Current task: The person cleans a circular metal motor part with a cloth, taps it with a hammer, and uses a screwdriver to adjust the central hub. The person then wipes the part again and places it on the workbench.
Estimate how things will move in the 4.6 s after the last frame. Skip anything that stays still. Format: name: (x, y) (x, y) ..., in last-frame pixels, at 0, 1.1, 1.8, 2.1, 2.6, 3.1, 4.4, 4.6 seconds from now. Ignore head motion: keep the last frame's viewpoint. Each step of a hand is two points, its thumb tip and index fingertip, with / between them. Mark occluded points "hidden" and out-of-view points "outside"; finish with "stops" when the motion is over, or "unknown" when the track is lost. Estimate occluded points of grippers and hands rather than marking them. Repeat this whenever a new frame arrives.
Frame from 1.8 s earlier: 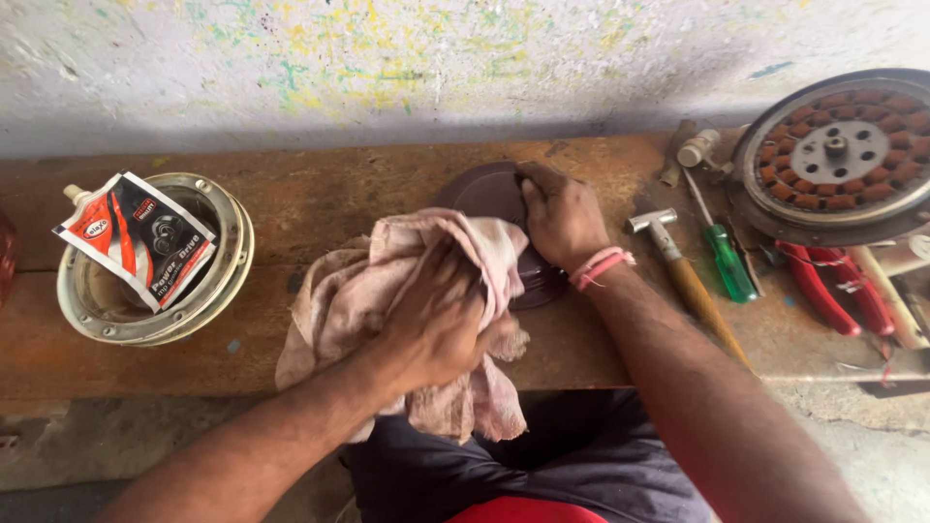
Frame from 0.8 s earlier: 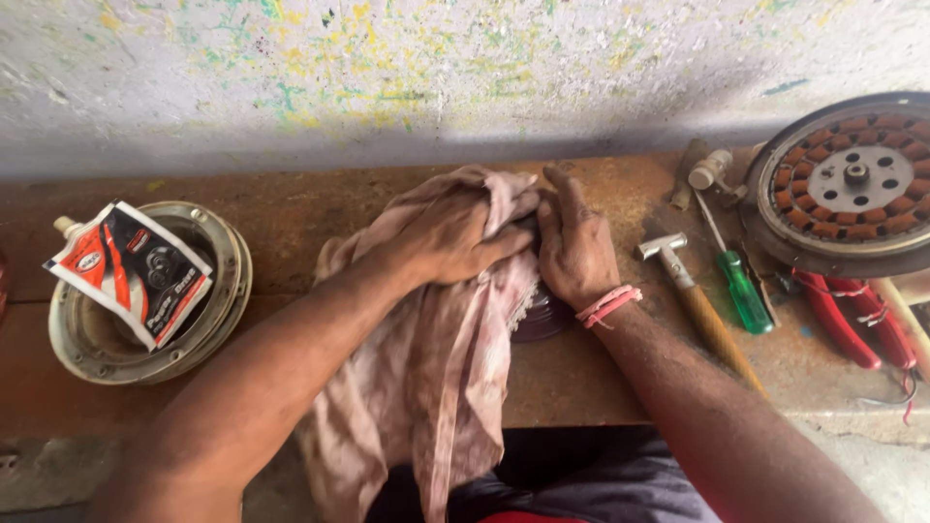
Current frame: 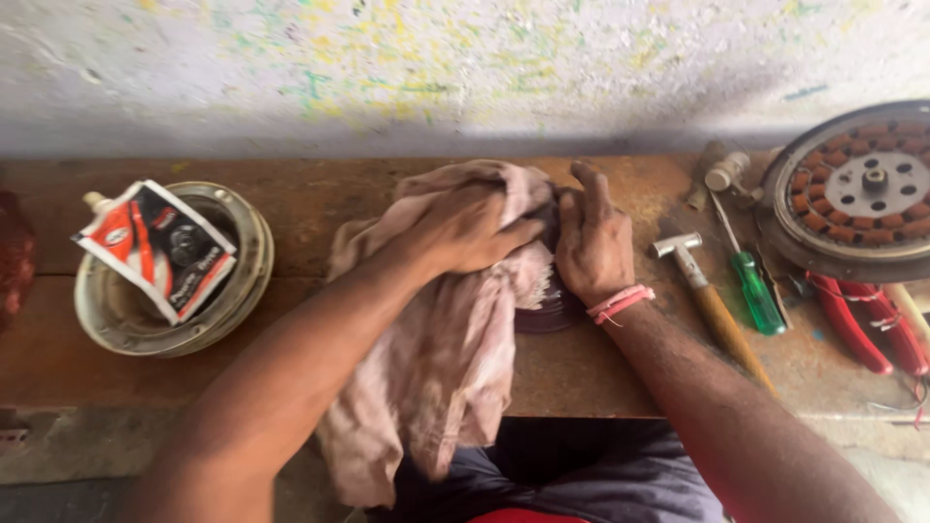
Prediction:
pink cloth rag: (429, 327) (424, 346) (416, 346) (440, 328) (435, 393) (520, 434) (620, 342) (611, 339)
left hand: (537, 227)/(523, 197) (510, 349)/(495, 305) (508, 363)/(491, 289) (532, 240)/(498, 218) (538, 405)/(544, 372) (648, 519)/(657, 389) (541, 330)/(511, 198) (542, 318)/(510, 197)
right hand: (572, 197)/(578, 169) (574, 195)/(579, 167) (576, 196)/(584, 166) (574, 196)/(584, 167) (579, 190)/(588, 162) (620, 424)/(622, 352) (620, 208)/(641, 173) (539, 251)/(550, 193)

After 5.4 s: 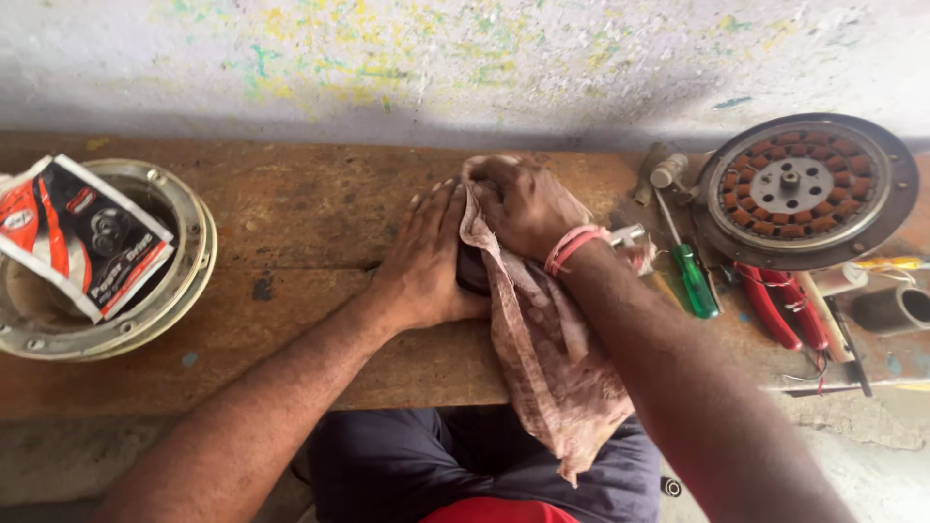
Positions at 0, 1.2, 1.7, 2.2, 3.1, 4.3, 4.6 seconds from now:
pink cloth rag: (552, 320) (579, 342) (581, 360) (566, 323) (549, 321) (539, 387) (580, 329)
left hand: (501, 306)/(459, 188) (501, 304)/(453, 188) (500, 318)/(460, 186) (496, 322)/(458, 196) (498, 313)/(455, 180) (490, 303)/(446, 177) (470, 308)/(432, 169)
right hand: (491, 187)/(477, 172) (548, 234)/(565, 233) (562, 202)/(554, 180) (525, 248)/(518, 199) (514, 188)/(503, 199) (566, 309)/(529, 309) (664, 219)/(660, 187)

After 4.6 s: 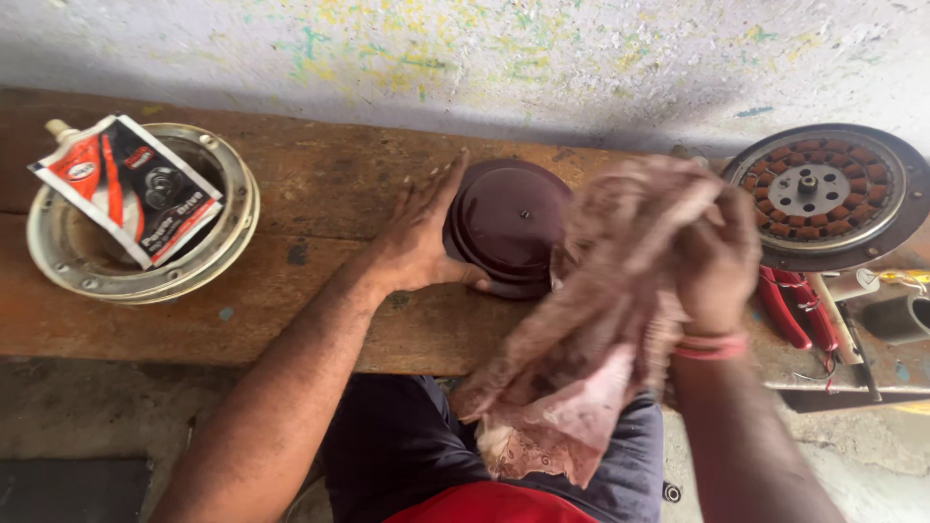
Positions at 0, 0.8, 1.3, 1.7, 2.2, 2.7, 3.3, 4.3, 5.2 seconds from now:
pink cloth rag: (596, 312) (570, 328) (551, 320) (532, 329) (577, 374) (578, 331) (552, 332) (535, 345) (497, 365)
left hand: (488, 289)/(461, 152) (476, 285)/(450, 152) (483, 293)/(446, 162) (482, 284)/(447, 166) (483, 288)/(450, 171) (482, 299)/(453, 184) (471, 306)/(447, 191) (478, 295)/(452, 180) (463, 280)/(454, 178)
right hand: (685, 209)/(683, 177) (482, 278)/(466, 259) (518, 182)/(502, 172) (557, 291)/(560, 263) (625, 288)/(603, 273) (546, 186)/(541, 182) (513, 286)/(493, 260) (500, 307)/(497, 297) (501, 325)/(509, 301)

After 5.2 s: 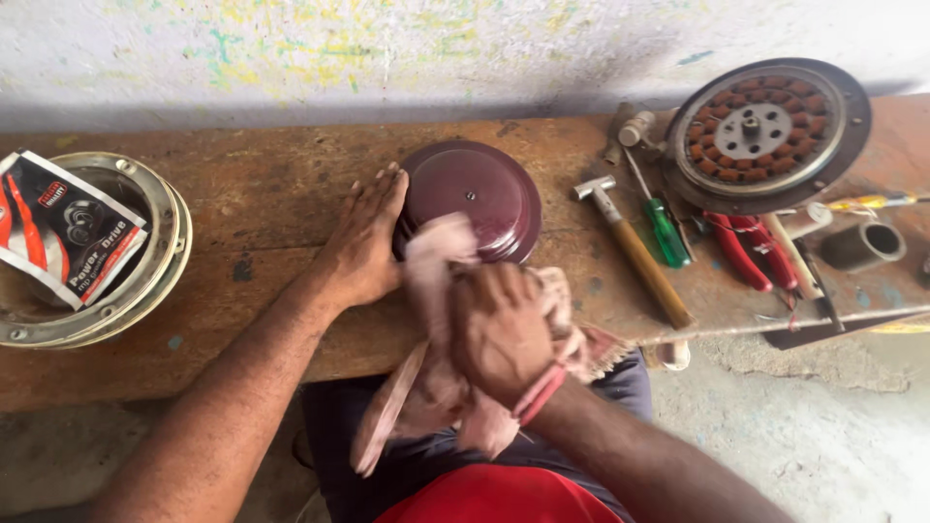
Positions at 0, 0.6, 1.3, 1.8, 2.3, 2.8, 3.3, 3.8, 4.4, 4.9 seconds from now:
pink cloth rag: (465, 349) (342, 401) (349, 298) (355, 282) (366, 368) (421, 300) (419, 291) (405, 291) (396, 290) (369, 334)
left hand: (424, 268)/(398, 165) (288, 362)/(179, 322) (410, 189)/(416, 163) (419, 180)/(426, 158) (438, 293)/(425, 269) (410, 199)/(399, 152) (453, 181)/(456, 182) (437, 170)/(458, 145) (460, 182)/(477, 150) (437, 272)/(440, 226)
right hand: (464, 308)/(468, 283) (459, 399)/(430, 357) (480, 176)/(481, 146) (480, 178)/(480, 145) (480, 174)/(481, 147) (491, 166)/(488, 143) (503, 165)/(496, 126) (502, 174)/(504, 124) stops

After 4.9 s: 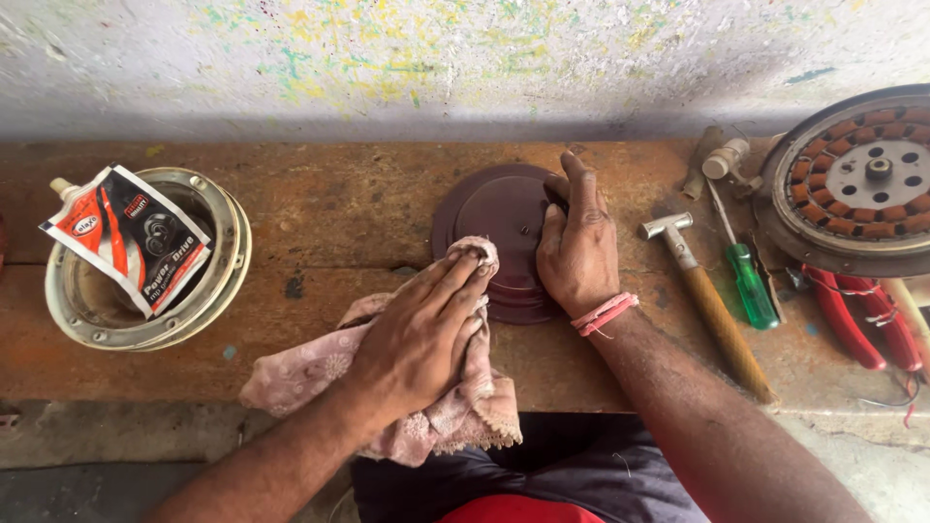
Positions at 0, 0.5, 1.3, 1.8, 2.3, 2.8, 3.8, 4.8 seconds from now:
pink cloth rag: (400, 370) (403, 334) (425, 312) (404, 384) (405, 374) (459, 408) (608, 326) (605, 330)
left hand: (476, 311)/(484, 262) (470, 226)/(480, 170) (518, 190)/(518, 161) (520, 346)/(488, 260) (492, 310)/(506, 255) (376, 353)/(389, 308) (519, 309)/(478, 168) (523, 314)/(471, 181)
right hand: (562, 211)/(570, 157) (560, 208)/(572, 153) (564, 202)/(576, 147) (561, 207)/(570, 155) (572, 204)/(581, 152) (575, 295)/(580, 222) (545, 194)/(523, 183) (549, 186)/(563, 180)

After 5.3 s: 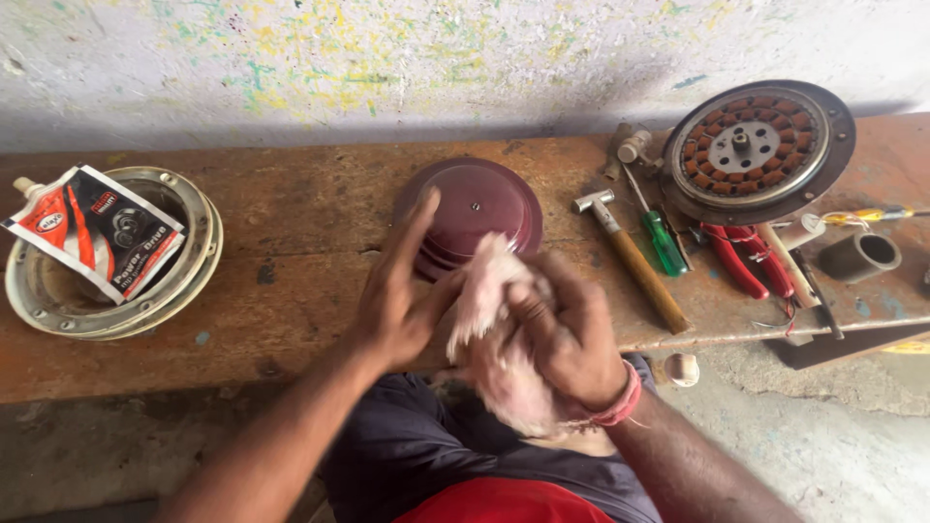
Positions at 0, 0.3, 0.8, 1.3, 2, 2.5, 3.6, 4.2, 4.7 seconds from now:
pink cloth rag: (509, 346) (452, 346) (256, 250) (264, 242) stops
green-handled screwdriver: (651, 222) (651, 222) (655, 223) (552, 184) (449, 142) (477, 196) (441, 212) (475, 121) (437, 141)
left hand: (477, 280)/(435, 189) (463, 342)/(442, 254) (320, 229)/(331, 151) (497, 204)/(508, 160) (472, 181)/(478, 182) (489, 206)/(492, 203) (478, 205)/(476, 213) (480, 178)/(481, 184) (476, 187)/(468, 183)
right hand: (512, 290)/(503, 259) (485, 316)/(450, 274) (660, 265)/(685, 251) (609, 196)/(621, 181) (520, 225)/(528, 197) (519, 226)/(526, 205) stops

